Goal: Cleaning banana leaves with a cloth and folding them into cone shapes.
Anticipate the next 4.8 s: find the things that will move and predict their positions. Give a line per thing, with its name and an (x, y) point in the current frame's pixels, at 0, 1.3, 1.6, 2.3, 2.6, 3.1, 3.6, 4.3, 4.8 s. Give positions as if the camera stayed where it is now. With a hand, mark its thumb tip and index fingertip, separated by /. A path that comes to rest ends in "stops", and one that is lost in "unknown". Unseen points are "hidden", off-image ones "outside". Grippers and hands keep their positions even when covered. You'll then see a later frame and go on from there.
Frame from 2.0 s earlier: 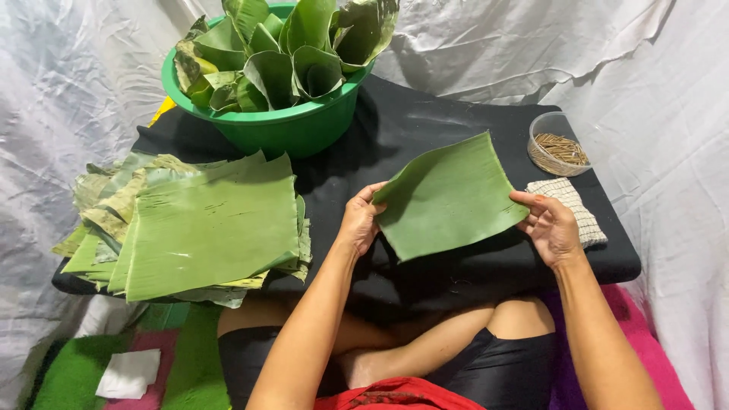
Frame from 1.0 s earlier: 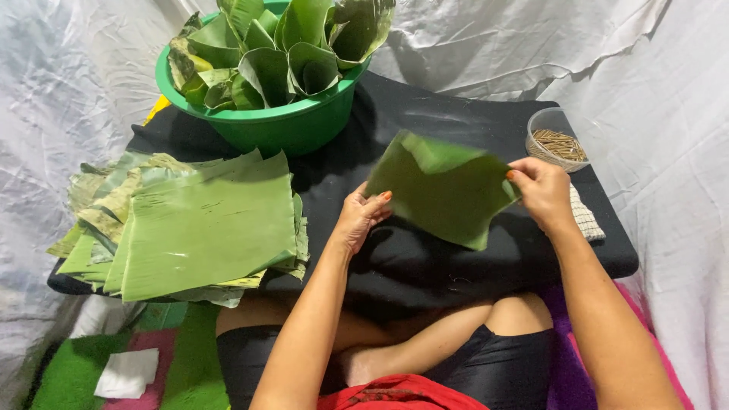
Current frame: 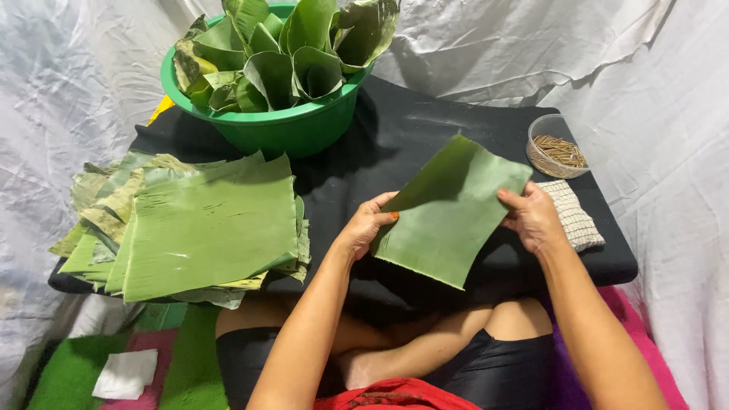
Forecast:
green banana leaf piece: (449, 212) (435, 227) (436, 235) (435, 231) (439, 225) (464, 231) (468, 231) (467, 240) (475, 233)
left hand: (397, 218)/(402, 194) (396, 209)/(407, 191) (397, 213)/(407, 197) (396, 206)/(398, 195) (397, 202)/(399, 189) (400, 206)/(407, 198) (405, 211)/(409, 198) (411, 221)/(416, 215) (419, 238)/(428, 219)
right hand: (497, 191)/(504, 181) (457, 216)/(457, 207) (464, 210)/(460, 205) (482, 211)/(493, 218) (476, 203)/(479, 197) (479, 215)/(472, 207) (476, 224)/(473, 188) (476, 227)/(470, 213) (494, 213)/(481, 203)

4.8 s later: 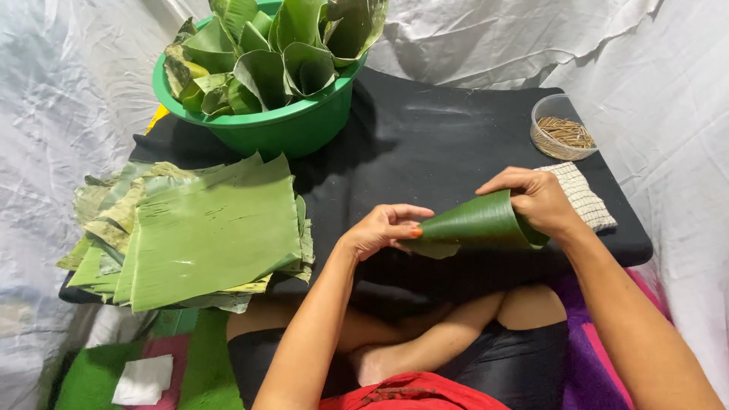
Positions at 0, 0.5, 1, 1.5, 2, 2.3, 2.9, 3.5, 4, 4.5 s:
green banana leaf piece: (476, 224) (463, 186) (462, 157) (453, 176) (443, 206) (443, 187) (448, 166) (468, 164) (480, 153) (493, 130)
left hand: (418, 233)/(427, 212) (435, 224)/(435, 189) (448, 225)/(444, 174) (442, 201)/(442, 167) (429, 195)/(413, 146) (442, 193)/(434, 163) (459, 184)/(451, 167) (485, 190)/(471, 177) (501, 163)/(484, 156) (507, 134)/(491, 137)
right hand: (494, 203)/(480, 193) (493, 169)/(501, 133) (452, 194)/(475, 159) (472, 192)/(482, 158) (440, 236)/(452, 189) (448, 232)/(457, 186) (467, 215)/(469, 182) (481, 212)/(482, 185) (520, 183)/(526, 165) (568, 146)/(563, 137)

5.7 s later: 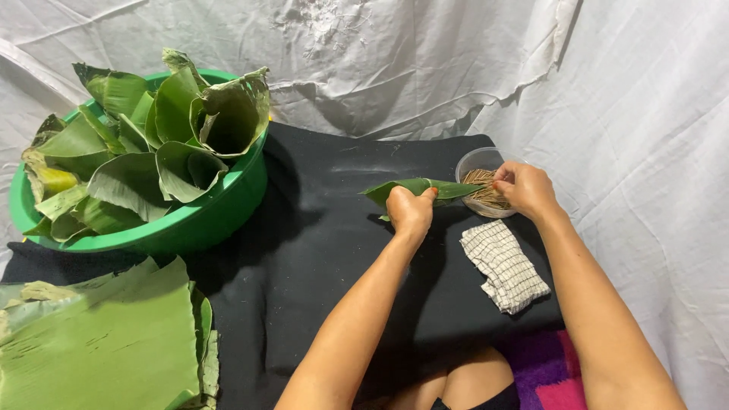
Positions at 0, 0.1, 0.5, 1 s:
green banana leaf piece: (421, 189) (422, 190) (423, 191) (409, 200)
small wooden toothpick: hidden hidden (476, 182) (434, 211)
left hand: (433, 194)/(425, 197) (434, 195)/(426, 197) (435, 197)/(423, 200) (419, 210)/(408, 213)
right hand: (497, 187)/(495, 185) (498, 185)/(495, 179) (485, 186)/(480, 177) (444, 216)/(437, 210)

